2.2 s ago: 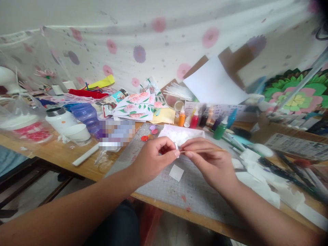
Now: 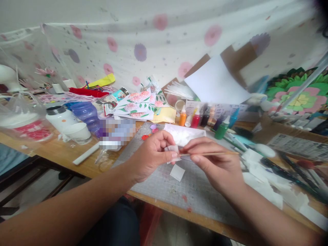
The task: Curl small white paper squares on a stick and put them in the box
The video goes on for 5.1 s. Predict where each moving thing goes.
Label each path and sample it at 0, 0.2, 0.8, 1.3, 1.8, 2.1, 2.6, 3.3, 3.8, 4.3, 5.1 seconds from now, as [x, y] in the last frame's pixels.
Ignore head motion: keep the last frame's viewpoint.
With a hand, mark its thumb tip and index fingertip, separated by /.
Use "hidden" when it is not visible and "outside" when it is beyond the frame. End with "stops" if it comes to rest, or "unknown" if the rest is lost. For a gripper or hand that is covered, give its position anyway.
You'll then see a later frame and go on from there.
thin wooden stick: [209, 154] [209, 153] [207, 153] [205, 154] [205, 153] [205, 150] [204, 148] [207, 133] [207, 134] [208, 144] [208, 146]
small white paper square: [173, 154] [174, 154] [174, 154] [174, 152] [176, 154] [179, 147] [180, 150] hidden hidden hidden hidden
small white paper square: [177, 172] [177, 172] [177, 172] [177, 172] [177, 172] [177, 172] [177, 172] [177, 172] [180, 174] [174, 149] [178, 153]
left hand: [181, 156]/[172, 146] [181, 156]/[172, 146] [181, 156]/[172, 147] [179, 151]/[170, 145] [178, 148]/[171, 146] [177, 148]/[173, 150] [178, 145]/[177, 151] [164, 137]/[167, 130] [177, 174]/[178, 171] [176, 145]/[168, 150] [180, 150]/[172, 151]
right hand: [189, 156]/[187, 157] [189, 156]/[186, 158] [188, 156]/[185, 159] [185, 157]/[183, 159] [185, 155]/[183, 158] [186, 151]/[185, 154] [188, 149]/[186, 153] [197, 136]/[199, 141] [196, 135]/[197, 139] [194, 147]/[191, 149] [190, 151]/[190, 153]

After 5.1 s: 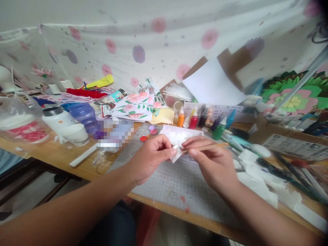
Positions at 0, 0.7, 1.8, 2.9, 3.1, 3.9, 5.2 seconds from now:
small white paper square: hidden [169, 157] [170, 177] stops
left hand: [178, 151]/[170, 152] [170, 154]/[167, 159] [177, 155]/[174, 162] [179, 153]/[175, 162] [179, 152]/[174, 161] [174, 150]/[174, 159] [184, 153]/[180, 143]

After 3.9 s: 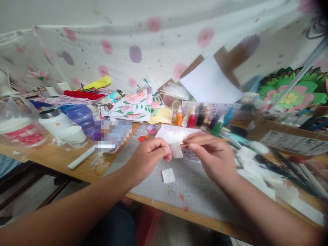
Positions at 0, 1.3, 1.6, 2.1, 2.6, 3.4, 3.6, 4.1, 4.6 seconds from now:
thin wooden stick: [205, 142] [202, 145] [204, 144] [203, 147] [204, 146] [203, 147] [201, 147] [202, 149] [202, 145]
small white paper square: [176, 150] [174, 154] [172, 152] [171, 155] [172, 155] [172, 157] [173, 157] [175, 151] [176, 148]
left hand: [171, 149]/[172, 158] [181, 152]/[177, 142] [181, 151]/[176, 154] [177, 150]/[174, 156] [178, 151]/[175, 158] [179, 155]/[173, 160] [180, 155]/[173, 159] [179, 153]/[174, 155] [175, 148]/[172, 153]

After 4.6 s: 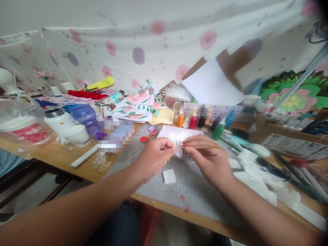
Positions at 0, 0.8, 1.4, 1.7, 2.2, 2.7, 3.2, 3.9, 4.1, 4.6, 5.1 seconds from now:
thin wooden stick: [203, 146] [210, 134] [205, 147] [206, 148] [206, 150] [205, 151] [205, 155] [208, 151] [207, 151] [207, 152] [206, 153]
small white paper square: [177, 149] [158, 146] [173, 150] [173, 151] [172, 153] [172, 157] [172, 159] [171, 152] [174, 161] stops
left hand: [176, 149]/[173, 154] [163, 133]/[164, 137] [179, 151]/[175, 142] [180, 152]/[177, 144] [178, 153]/[175, 158] [179, 157]/[175, 161] [179, 162]/[174, 165] [177, 154]/[176, 158] [178, 160]/[177, 165] [180, 159]/[177, 166] [180, 161]/[176, 169]
right hand: [187, 146]/[184, 149] [196, 134]/[195, 137] [189, 150]/[187, 151] [191, 152]/[189, 152] [190, 152]/[188, 151] [188, 154]/[185, 155] [185, 159]/[182, 159] [190, 154]/[189, 154] [190, 155]/[188, 154] [190, 157]/[188, 156] [188, 158]/[186, 157]

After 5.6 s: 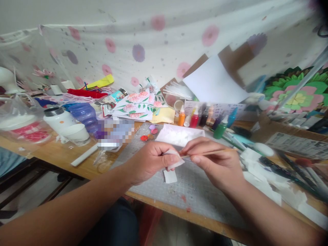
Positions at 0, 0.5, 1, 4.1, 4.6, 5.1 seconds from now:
thin wooden stick: [208, 153] [204, 154] [204, 151] [255, 121] [214, 135] [209, 143]
small white paper square: [175, 160] [172, 157] [174, 152] hidden hidden hidden
small white paper square: [170, 176] [170, 176] [170, 176] [171, 178] [168, 179] [173, 157]
left hand: [182, 159]/[175, 168] [179, 154]/[173, 159] [177, 148]/[174, 150] [169, 180]/[167, 180] [169, 179]/[169, 177] [177, 157]/[179, 160]
right hand: [189, 158]/[186, 158] [186, 158]/[184, 162] [185, 156]/[184, 159] [235, 122]/[215, 125] [200, 132]/[200, 143] [192, 150]/[194, 148]

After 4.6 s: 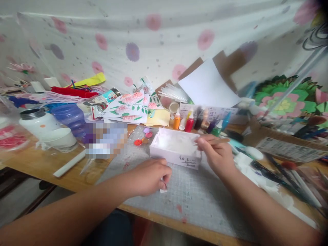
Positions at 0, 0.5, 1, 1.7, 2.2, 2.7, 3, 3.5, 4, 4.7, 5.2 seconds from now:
thin wooden stick: [211, 142] [207, 154] [206, 157] [207, 161] [214, 166] [214, 167] [214, 168] [214, 168] [215, 172] stops
small white paper square: [163, 187] [170, 167] [172, 167] [172, 163] stops
left hand: [165, 187]/[165, 185] [174, 167]/[176, 170] [180, 169]/[177, 176] [179, 159]/[177, 172] [180, 157]/[181, 169] [181, 157]/[182, 171] [181, 157]/[181, 170] stops
right hand: [197, 139]/[197, 150] [190, 161]/[192, 158] [189, 166]/[191, 164] [188, 167]/[190, 167] [190, 168]/[191, 167] [189, 168]/[190, 167] [190, 169]/[190, 168] stops

